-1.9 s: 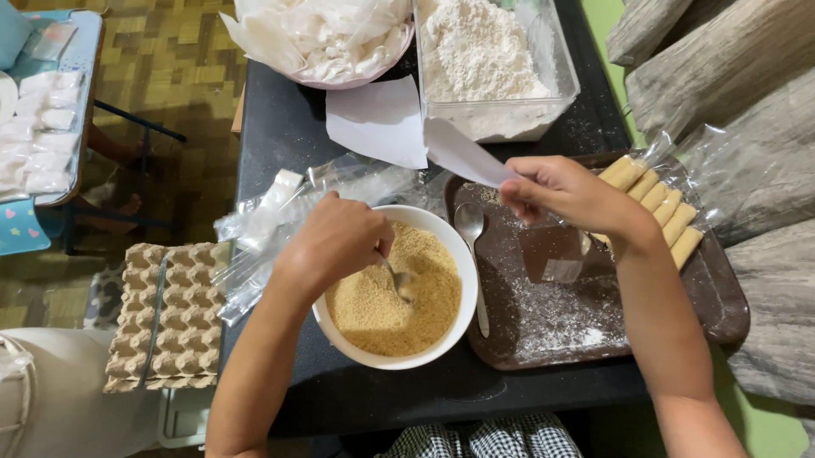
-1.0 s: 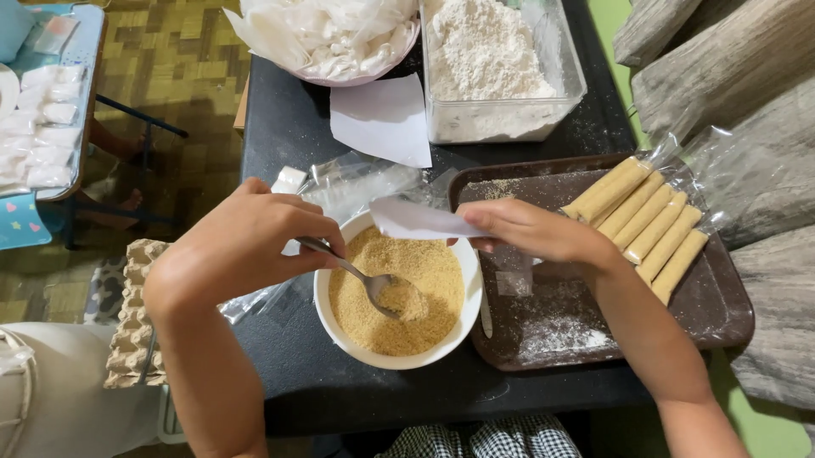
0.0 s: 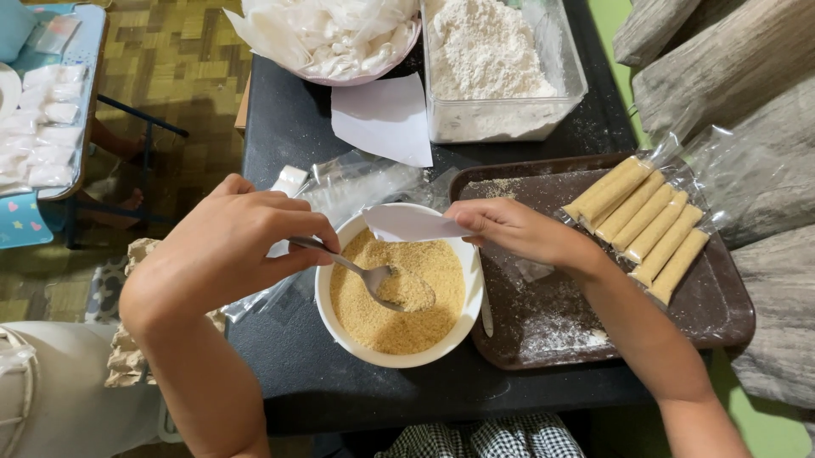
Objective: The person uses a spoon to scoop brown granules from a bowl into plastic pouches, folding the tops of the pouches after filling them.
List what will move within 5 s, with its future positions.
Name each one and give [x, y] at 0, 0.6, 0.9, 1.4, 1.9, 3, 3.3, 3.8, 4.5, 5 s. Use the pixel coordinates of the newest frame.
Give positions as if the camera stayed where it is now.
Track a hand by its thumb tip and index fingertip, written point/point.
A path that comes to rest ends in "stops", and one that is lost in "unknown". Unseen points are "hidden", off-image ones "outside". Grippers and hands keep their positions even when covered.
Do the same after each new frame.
metal spoon: [367, 274] [366, 263] [368, 262] [368, 263] [371, 258] [363, 295] [362, 297] [362, 294] [359, 266] [353, 246]
white paper funnel: [415, 224] [422, 242] [422, 250] [419, 252] [419, 248] [431, 234] [442, 219] [431, 213] [455, 216] [492, 182]
clear plastic pouch: [530, 267] [535, 273] [533, 284] [529, 287] [531, 288] [524, 286] [523, 287] [519, 289] [520, 286] [504, 275]
left hand: [327, 263]/[333, 258] [329, 256]/[328, 247] [334, 250]/[330, 248] [333, 249]/[333, 249] [327, 239]/[328, 241] [306, 274]/[313, 269] [307, 277]/[317, 273] [313, 279]/[324, 272] [316, 255]/[320, 253] [317, 244]/[320, 238]
right hand: [463, 223]/[438, 241] [453, 258]/[434, 250] [450, 283]/[455, 277] [448, 282]/[461, 277] [446, 279]/[450, 278] [447, 258]/[429, 245] [453, 253]/[454, 255] [443, 255]/[458, 260] [450, 255]/[476, 256] [471, 236]/[490, 245]

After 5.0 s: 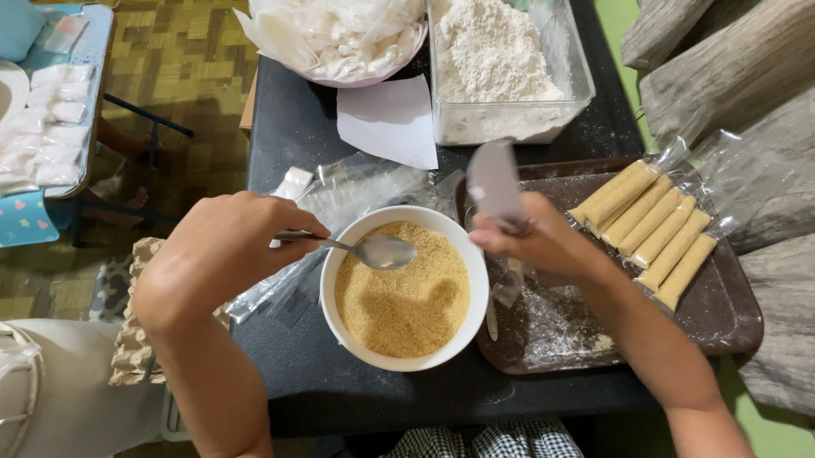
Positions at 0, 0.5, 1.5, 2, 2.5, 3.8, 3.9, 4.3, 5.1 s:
metal spoon: [357, 249] [355, 241] [389, 296] [381, 290] [381, 278] [377, 281] [364, 269] [365, 250] [390, 266]
white paper funnel: [497, 186] [747, 137] [456, 247] [443, 253] [431, 267] [440, 206] [444, 208] [462, 197] [635, 125]
clear plastic pouch: [508, 280] [580, 245] [579, 290] [578, 292] hidden [565, 288] [565, 291] [565, 288] [537, 261]
left hand: [321, 248]/[324, 241] [318, 243]/[327, 234] [369, 285]/[383, 285] [335, 277]/[354, 272] [336, 268]/[348, 268] [318, 278]/[340, 269] [314, 273]/[330, 262] [321, 244]/[340, 244] [339, 243]/[353, 261]
right hand: [476, 240]/[495, 250] [643, 183]/[667, 217] [503, 265]/[480, 249] [481, 272]/[486, 274] [460, 291]/[477, 292] [458, 250]/[458, 252] [459, 251]/[462, 254] [469, 247]/[481, 251] [564, 208]/[564, 224]

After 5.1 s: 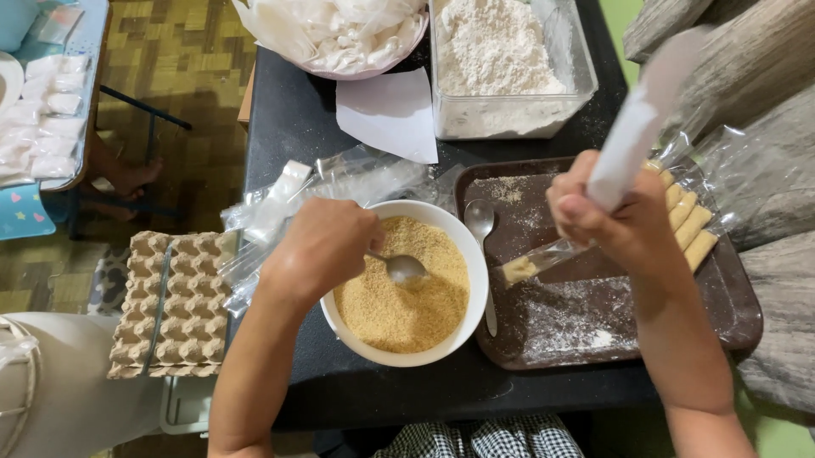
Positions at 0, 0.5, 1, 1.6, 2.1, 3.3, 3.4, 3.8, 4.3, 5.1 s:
metal spoon: [388, 262] [396, 288] [391, 286] [375, 274] [372, 268] [371, 266] [370, 266] [365, 261] [368, 278] [370, 276]
white paper funnel: [641, 121] [762, 139] [474, 187] [426, 245] [423, 253] [423, 250] [423, 250] [427, 235] [436, 220] [599, 130]
clear plastic pouch: [537, 260] [560, 242] [560, 276] hidden hidden hidden hidden hidden [544, 290] [550, 256]
left hand: [337, 239]/[350, 257] [353, 257]/[383, 283] [363, 273]/[380, 274] [327, 269]/[346, 262] [322, 259]/[338, 255] [319, 254]/[336, 250] [315, 255]/[332, 251] [310, 257]/[329, 249] [310, 271]/[329, 264] [314, 267]/[333, 264]
right hand: [566, 206]/[566, 222] [671, 159]/[665, 183] [492, 246]/[485, 226] [459, 282]/[453, 267] [457, 289]/[443, 268] [451, 286]/[426, 253] [450, 287]/[442, 272] [450, 278]/[429, 254] [456, 268]/[439, 243] [541, 206]/[540, 211]

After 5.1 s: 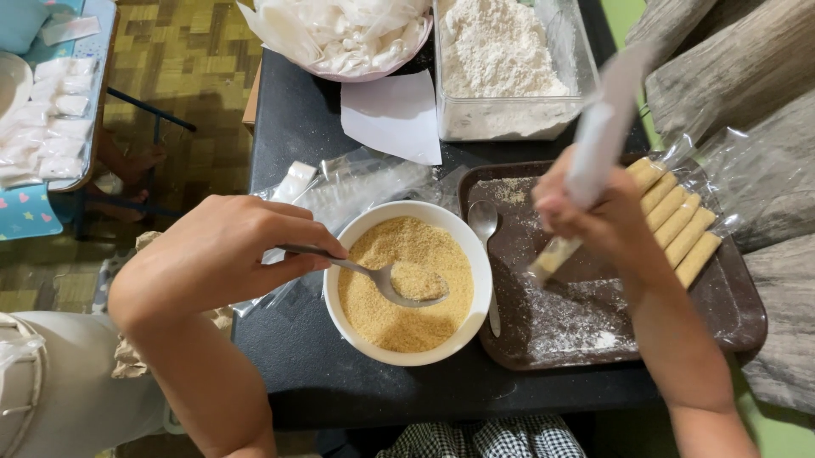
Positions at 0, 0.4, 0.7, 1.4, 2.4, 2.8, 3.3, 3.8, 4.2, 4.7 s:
metal spoon: [377, 274] [379, 273] [382, 280] [388, 272] [380, 265] [375, 265] [370, 254] [374, 253] [391, 287] [393, 277]
white paper funnel: [604, 130] [655, 108] [451, 230] [435, 258] [443, 212] [481, 175] [557, 146] [575, 130] [451, 233] [440, 264]
clear plastic pouch: [555, 254] [571, 248] hidden hidden [554, 281] [542, 271] [555, 262] [547, 258] hidden hidden
left hand: [323, 264]/[341, 262] [327, 263]/[344, 260] [328, 270]/[348, 264] [337, 259]/[356, 253] [320, 261]/[340, 254] [323, 265]/[341, 254] [324, 258]/[337, 245] [332, 255]/[344, 248] [340, 278]/[356, 271] [350, 263]/[364, 255]
right hand: [546, 205]/[545, 210] [583, 177]/[587, 193] [489, 265]/[486, 256] [474, 290]/[485, 282] [470, 258]/[447, 236] [486, 241]/[494, 238] [526, 217]/[538, 233] [546, 212]/[549, 219] [490, 269]/[482, 257] [479, 298]/[487, 288]

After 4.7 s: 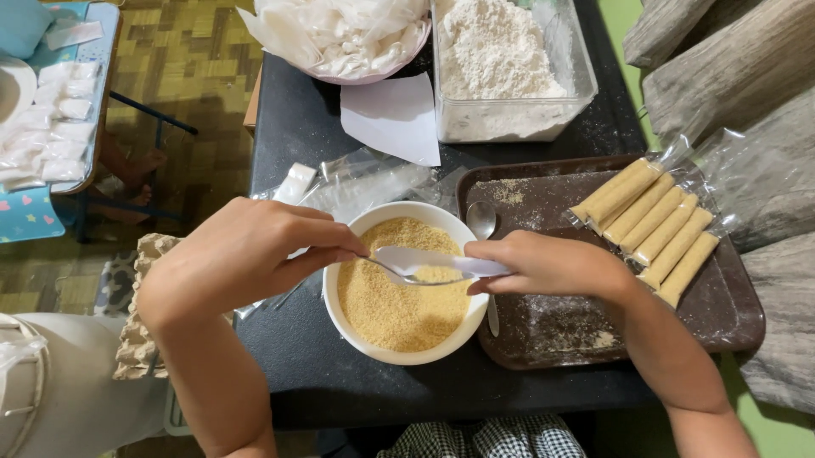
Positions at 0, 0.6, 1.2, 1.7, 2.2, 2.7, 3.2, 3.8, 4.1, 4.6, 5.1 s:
metal spoon: [393, 274] [393, 262] [389, 264] [371, 231] [366, 222] [371, 265] [391, 287] [379, 263] [381, 266] [379, 263] [379, 275]
white paper funnel: [439, 262] [437, 243] [526, 148] [666, 93] [756, 101] [568, 118] [454, 207] [429, 249] [427, 251] [427, 244] [447, 197]
clear plastic pouch: hidden hidden [538, 257] [554, 248] [578, 230] [573, 248] hidden hidden hidden hidden hidden
left hand: [350, 260]/[364, 252] [321, 252]/[347, 241] [336, 263]/[357, 251] [328, 239]/[344, 229] [312, 216]/[345, 222] [320, 250]/[354, 259] [359, 272]/[376, 277] [337, 253]/[341, 249] [338, 253]/[344, 254] [337, 252]/[348, 250] [329, 271]/[337, 262]
right hand: [478, 295]/[486, 286] [471, 285]/[456, 272] [505, 216]/[520, 224] [583, 185]/[579, 190] [673, 133]/[665, 146] [546, 186]/[560, 201] [489, 258]/[474, 229] [461, 290]/[460, 278] [463, 290]/[458, 279] [462, 287]/[441, 266] [464, 255]/[463, 246]

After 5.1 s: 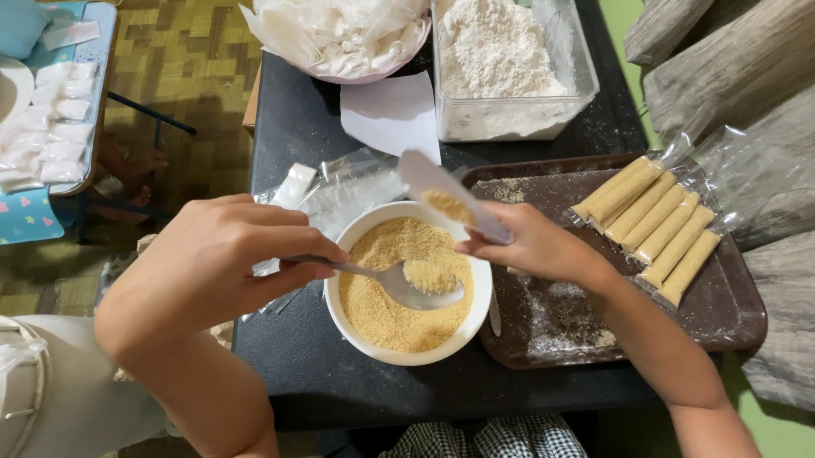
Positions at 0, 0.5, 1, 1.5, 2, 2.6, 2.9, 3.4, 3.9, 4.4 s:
metal spoon: [381, 276] [386, 271] [386, 268] [384, 268] [387, 270] [395, 268] [394, 259] [389, 273] [394, 272] [398, 271]
white paper funnel: [448, 197] [537, 143] [641, 81] [635, 88] [433, 251] [434, 266] [435, 249] [448, 219] [509, 164] [663, 110]
clear plastic pouch: hidden [551, 257] [559, 235] [566, 227] hidden hidden hidden hidden [548, 251] [564, 251]
left hand: [331, 273]/[339, 263] [342, 267]/[347, 259] [345, 265]/[350, 255] [342, 268]/[348, 255] [342, 264]/[350, 257] [339, 248]/[344, 247] [336, 247]/[343, 240] [331, 268]/[340, 260] [343, 271]/[352, 255] [347, 267]/[354, 255]
right hand: [466, 255]/[464, 246] [512, 219]/[525, 224] [568, 148]/[579, 162] [573, 150]/[578, 165] [471, 286]/[478, 277] [461, 301]/[477, 289] [466, 293]/[444, 270] [472, 261]/[456, 244] [509, 229]/[527, 233] [575, 195]/[592, 208]

